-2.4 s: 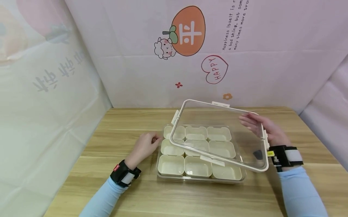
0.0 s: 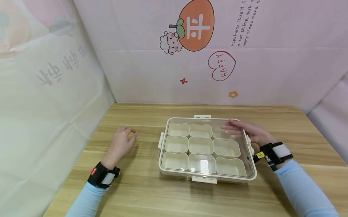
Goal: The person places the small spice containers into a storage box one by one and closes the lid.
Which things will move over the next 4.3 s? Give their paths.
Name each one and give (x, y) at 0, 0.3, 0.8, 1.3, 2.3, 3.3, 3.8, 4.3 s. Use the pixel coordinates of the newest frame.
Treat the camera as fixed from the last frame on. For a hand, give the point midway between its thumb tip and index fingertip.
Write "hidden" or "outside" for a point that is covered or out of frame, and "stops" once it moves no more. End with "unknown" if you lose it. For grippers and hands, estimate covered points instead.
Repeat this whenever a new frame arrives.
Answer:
left hand: (140, 134) (140, 134) (141, 135) (142, 135) (143, 135) (144, 136) (144, 136) (147, 134)
right hand: (232, 123) (232, 124) (231, 125) (234, 122) (236, 121) (239, 125) stops

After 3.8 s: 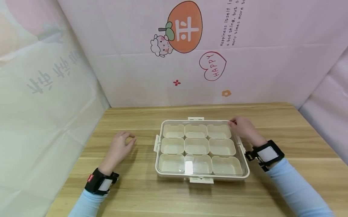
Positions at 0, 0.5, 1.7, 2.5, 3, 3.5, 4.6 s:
left hand: (139, 138) (142, 137) (170, 133) (162, 135) (163, 137) (163, 141) (167, 138)
right hand: (232, 123) (232, 122) (238, 132) (241, 136) (243, 138) (239, 140) (237, 136)

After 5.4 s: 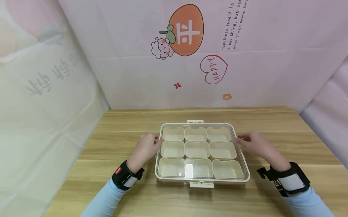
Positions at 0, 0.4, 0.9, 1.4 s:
left hand: (166, 141) (185, 153) (204, 171) unknown
right hand: (239, 137) (221, 129) (203, 125) unknown

